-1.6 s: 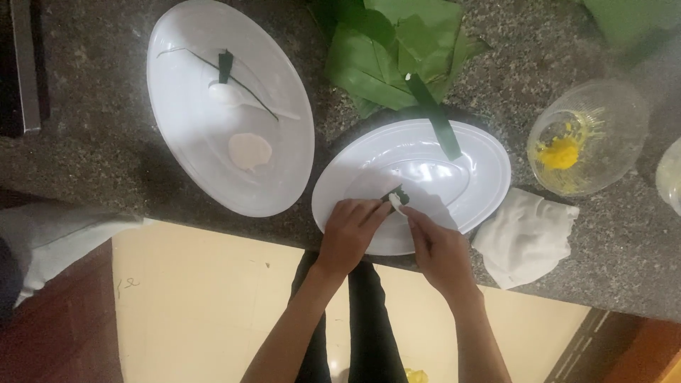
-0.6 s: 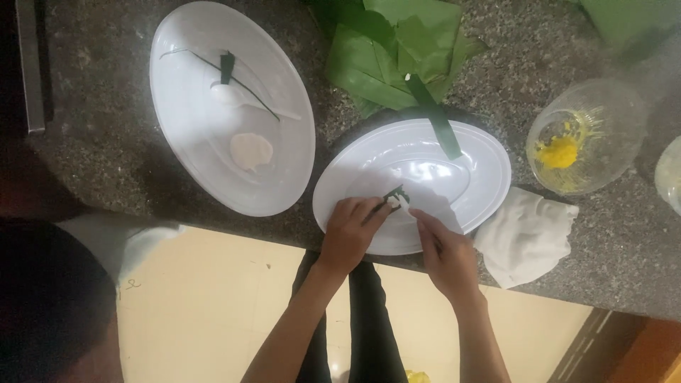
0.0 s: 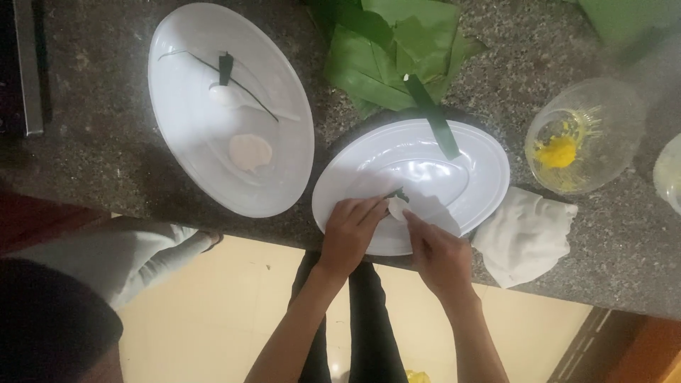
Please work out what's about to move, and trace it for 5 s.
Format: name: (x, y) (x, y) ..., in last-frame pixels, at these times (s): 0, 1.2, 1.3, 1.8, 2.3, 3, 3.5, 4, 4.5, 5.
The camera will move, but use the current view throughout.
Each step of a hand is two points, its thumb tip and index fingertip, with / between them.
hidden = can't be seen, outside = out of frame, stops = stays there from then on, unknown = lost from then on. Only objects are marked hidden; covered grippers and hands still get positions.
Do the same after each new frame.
white plastic spoon: (406, 217) (609, 149) (600, 148) (577, 155) (430, 218) (431, 220) (438, 220) (466, 213) (488, 218) (488, 218)
small banana leaf wrapper with filling: (394, 199) (402, 197) (402, 196) (402, 196) (401, 196) (400, 196) (397, 199) (395, 193) (425, 224) outside
left hand: (383, 212)/(388, 203) (392, 209)/(396, 197) (391, 209)/(396, 197) (392, 208)/(397, 195) (396, 218)/(399, 207) (401, 213)/(407, 206) (387, 212)/(386, 201) (385, 205)/(385, 195) (420, 243)/(414, 237) outside
right hand: (415, 228)/(407, 216) (623, 161)/(611, 189) (613, 160)/(592, 172) (587, 160)/(571, 157) (437, 232)/(433, 221) (438, 233)/(435, 221) (442, 231)/(439, 220) (460, 215)/(465, 204) (457, 266)/(455, 251) outside/(475, 365)

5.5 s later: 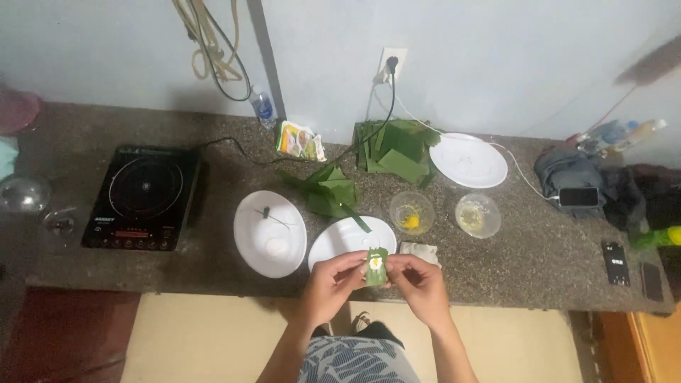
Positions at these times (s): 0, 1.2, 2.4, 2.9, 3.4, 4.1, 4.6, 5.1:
small banana leaf wrapper with filling: (376, 266) (389, 276) (383, 274) (382, 268) (378, 271) (373, 276) stops
left hand: (365, 271)/(368, 253) (389, 268)/(393, 260) (384, 269)/(385, 257) (380, 265)/(369, 249) (375, 268)/(363, 249) (366, 274)/(359, 252) (361, 277)/(355, 252) (361, 278)/(362, 248)
right hand: (387, 268)/(382, 261) (405, 272)/(397, 263) (395, 262)/(390, 258) (394, 256)/(390, 257) (388, 255)/(383, 261) (375, 259)/(373, 266) (378, 262)/(389, 271) (374, 268)/(373, 257)

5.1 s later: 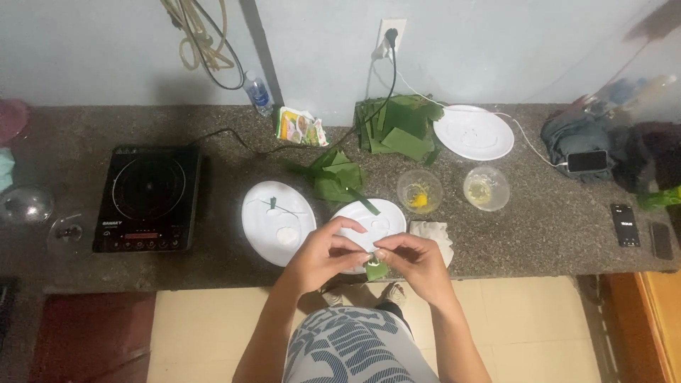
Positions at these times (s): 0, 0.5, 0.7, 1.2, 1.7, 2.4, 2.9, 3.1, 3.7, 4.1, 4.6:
small banana leaf wrapper with filling: (376, 266) (369, 242) (372, 238) (370, 240) (370, 248) (369, 244) (367, 246) (367, 244) (368, 244) (367, 250) (365, 252)
left hand: (363, 263)/(363, 236) (366, 254)/(368, 242) (369, 250)/(370, 239) (360, 246)/(367, 231) (362, 248)/(371, 241) (365, 252)/(365, 238) (368, 254)/(361, 236) (365, 249)/(356, 234) (365, 251)/(352, 235) (367, 255)/(355, 235) (361, 256)/(351, 234)
right hand: (376, 256)/(374, 246) (379, 246)/(378, 233) (374, 250)/(378, 231) (375, 248)/(372, 233) (380, 248)/(374, 240) (373, 251)/(375, 238) (376, 249)/(376, 245) (377, 243)/(375, 245) (375, 243)/(371, 244) stops

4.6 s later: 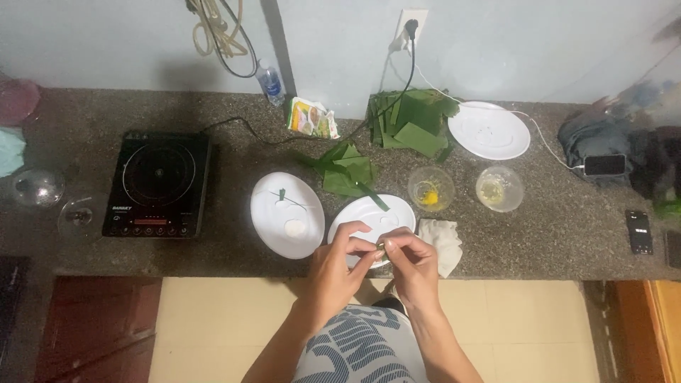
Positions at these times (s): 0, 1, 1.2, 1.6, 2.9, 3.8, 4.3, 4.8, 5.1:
small banana leaf wrapper with filling: (381, 250) (372, 239) (371, 241) (377, 236) hidden hidden hidden (362, 238) (362, 238)
long banana leaf strip: (373, 197) (373, 197) (373, 197) (373, 197) (364, 193) (357, 206) (363, 224) (372, 235) (383, 243)
left hand: (377, 254)/(367, 232) (368, 243)/(351, 228) (369, 244)/(351, 230) (374, 234)/(358, 226) (363, 201)/(366, 202) (361, 206)/(366, 210) (364, 215)/(363, 216) (378, 229)/(366, 222) (376, 226)/(379, 225)
right hand: (387, 244)/(384, 245) (379, 242)/(376, 250) (386, 236)/(378, 251) (379, 235)/(380, 234) (375, 219)/(378, 216) (369, 225)/(368, 220) (382, 192)/(384, 181) (378, 226)/(375, 225) (386, 235)/(383, 231)

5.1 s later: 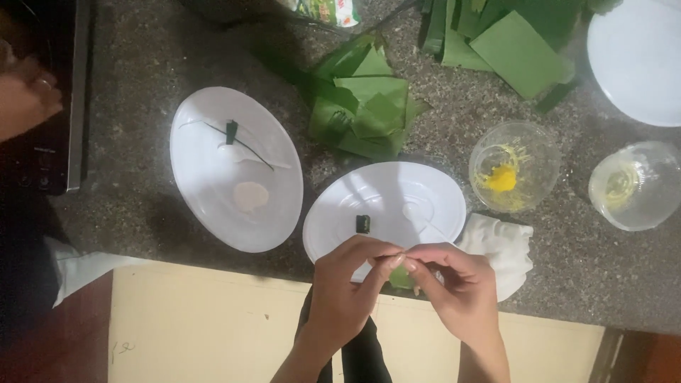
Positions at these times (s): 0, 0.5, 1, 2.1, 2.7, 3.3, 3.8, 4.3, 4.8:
small banana leaf wrapper with filling: (363, 223) (363, 223) (363, 223) (363, 223) (363, 223) (364, 223) (380, 236) (440, 242) (367, 222)
long banana leaf strip: (401, 273) (416, 271) (420, 270) hidden (334, 80) stops
thin banana leaf string: hidden hidden hidden hidden hidden (360, 259) (355, 247) (353, 218) (351, 215)
left hand: (394, 258)/(402, 254) (401, 267)/(413, 262) (414, 266)/(419, 263) (266, 105)/(244, 88) (372, 271)/(371, 257) (350, 228)/(351, 226) (349, 232)/(350, 228) (349, 215)/(346, 217) (340, 213)/(339, 213)
right hand: (409, 265)/(405, 257) (432, 268)/(426, 254) (435, 265)/(427, 259) (618, 296)/(623, 305) (402, 254)/(396, 246) (371, 227)/(369, 216) (384, 241)/(381, 230) (449, 255)/(448, 243) (376, 221)/(370, 214)

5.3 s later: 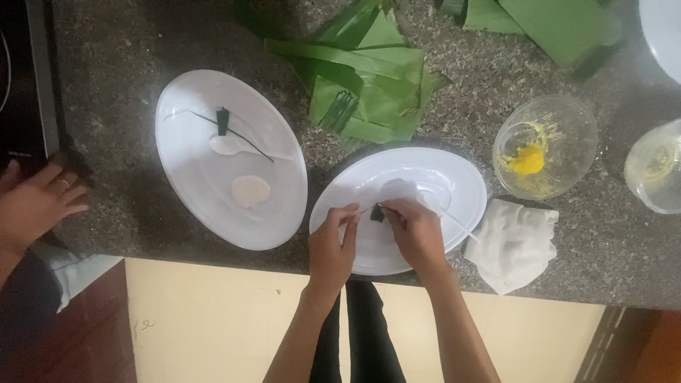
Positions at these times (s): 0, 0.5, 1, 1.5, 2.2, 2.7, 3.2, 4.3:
small banana leaf wrapper with filling: (378, 213) (380, 208) (384, 205) (385, 211) (386, 213) (392, 218) (383, 217) (384, 218)
thin banana leaf string: (363, 211) (361, 210) (379, 200) (397, 220) (399, 224) (398, 219) (390, 201) (392, 196)
left hand: (357, 217)/(356, 211) (349, 215)/(349, 212) (379, 214)/(379, 204) (380, 212)/(384, 207) (390, 226)/(393, 223) (389, 222)/(390, 222) (380, 212)/(382, 213) (379, 208)/(381, 212)
right hand: (389, 209)/(380, 202) (391, 202)/(382, 199) (392, 206)/(389, 202) (407, 230)/(404, 223) (415, 225)/(412, 223) (363, 253)/(375, 248) (408, 236)/(410, 238) (390, 255)/(391, 244)

